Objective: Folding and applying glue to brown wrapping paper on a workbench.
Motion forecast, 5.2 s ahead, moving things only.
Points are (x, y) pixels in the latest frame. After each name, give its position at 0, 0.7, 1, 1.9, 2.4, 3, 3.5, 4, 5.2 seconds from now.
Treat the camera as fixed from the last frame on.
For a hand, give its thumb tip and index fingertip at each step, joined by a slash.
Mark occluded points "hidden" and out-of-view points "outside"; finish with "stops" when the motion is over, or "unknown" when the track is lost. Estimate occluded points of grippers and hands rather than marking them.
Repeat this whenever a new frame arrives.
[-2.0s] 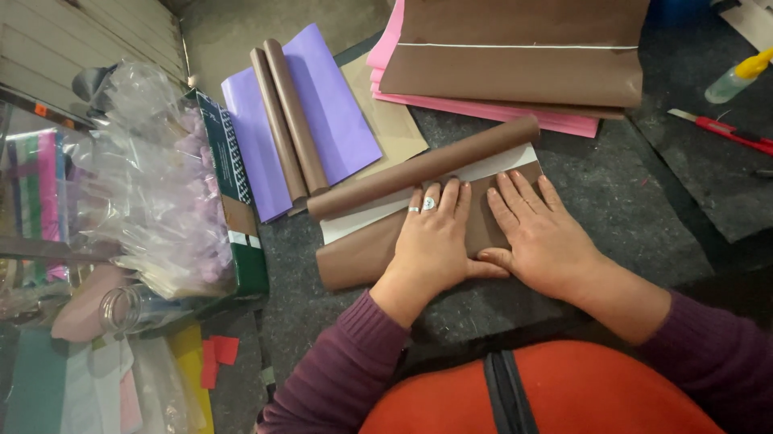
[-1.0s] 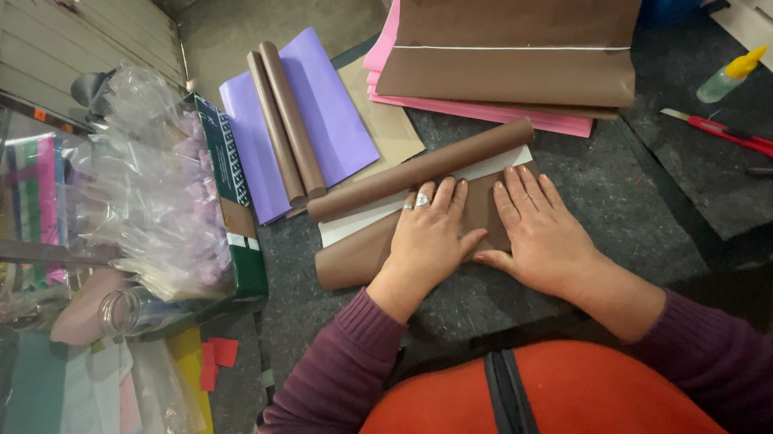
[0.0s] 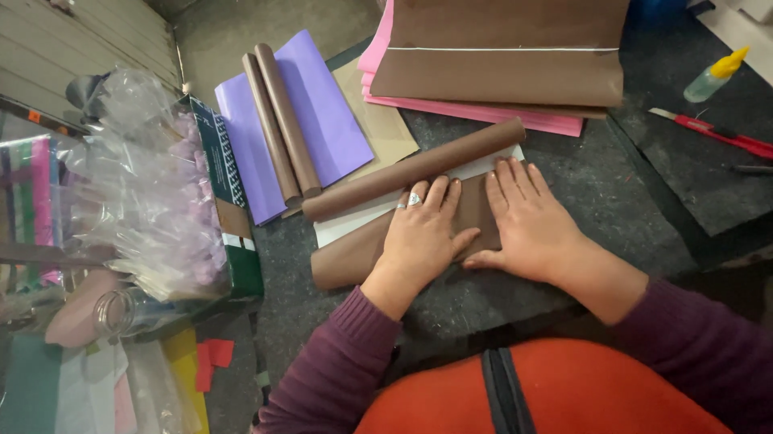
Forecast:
brown wrapping paper sheet with white underside: (420, 203) (421, 206) (422, 206) (424, 204) (424, 207) (423, 212) (429, 214) stops
left hand: (475, 234)/(453, 181) (485, 250)/(450, 181) (477, 247)/(452, 182) (413, 214)/(399, 219) (363, 227)/(358, 210) (478, 273)/(455, 231) (448, 276)/(412, 216) (390, 271)/(345, 217) (413, 289)/(368, 230)
right hand: (468, 265)/(493, 174) (517, 300)/(542, 213) (459, 221)/(456, 193) (436, 258)/(440, 182) (436, 260)/(436, 186) (450, 254)/(437, 188) (441, 267)/(438, 184) stops

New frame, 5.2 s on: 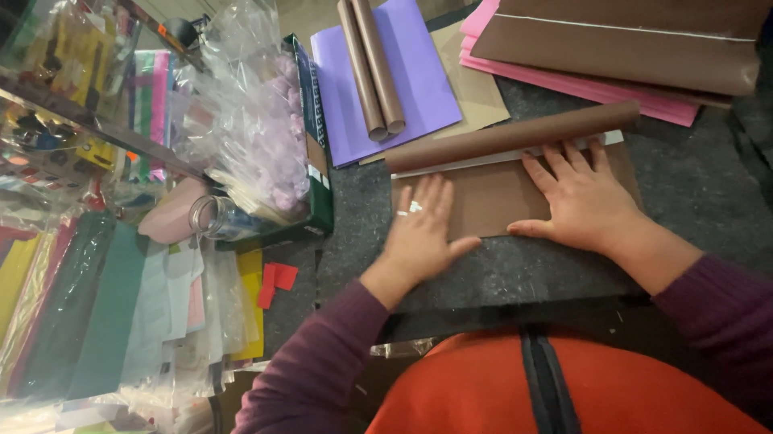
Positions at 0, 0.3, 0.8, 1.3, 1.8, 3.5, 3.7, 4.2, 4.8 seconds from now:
brown wrapping paper sheet with white underside: (512, 176) (512, 176) (509, 176) (509, 175) (508, 175) (502, 186) (499, 185) (498, 190) (504, 191)
small glue bottle with yellow nozzle: outside outside outside outside outside hidden (598, 153) (584, 158) (619, 149)
left hand: (479, 244)/(446, 182) (459, 224)/(416, 167) (461, 227)/(411, 163) (509, 223)/(490, 166) (516, 240)/(487, 169) (489, 259)/(484, 187) (487, 260)/(482, 188) (487, 260)/(482, 188) (539, 231)/(551, 166)
right hand: (511, 230)/(527, 150) (512, 229)/(528, 152) (520, 229)/(555, 147) (520, 227)/(554, 148) (528, 232)/(557, 152) unknown

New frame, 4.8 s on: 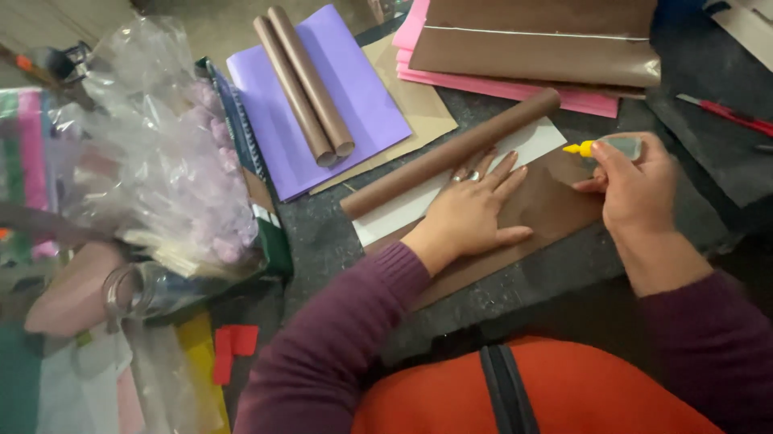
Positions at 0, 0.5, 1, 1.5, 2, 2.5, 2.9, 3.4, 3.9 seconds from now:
small glue bottle with yellow nozzle: (608, 148) (592, 144) (592, 144) (593, 144) (586, 148) (553, 165) (567, 160) (525, 175) (513, 185)
left hand: (526, 236)/(522, 169) (527, 239)/(520, 169) (527, 238)/(519, 167) (526, 237)/(519, 167) (526, 238)/(502, 160) (527, 238)/(498, 156) (469, 251)/(433, 177) (455, 254)/(417, 182) (456, 258)/(416, 180)
right hand: (599, 144)/(604, 145) (584, 141)/(600, 149) (584, 143)/(603, 152) (584, 143)/(601, 150) (571, 151)/(589, 152) (546, 163)/(568, 164) (563, 153)/(581, 161) (524, 172)/(543, 173) (524, 175)/(543, 174)

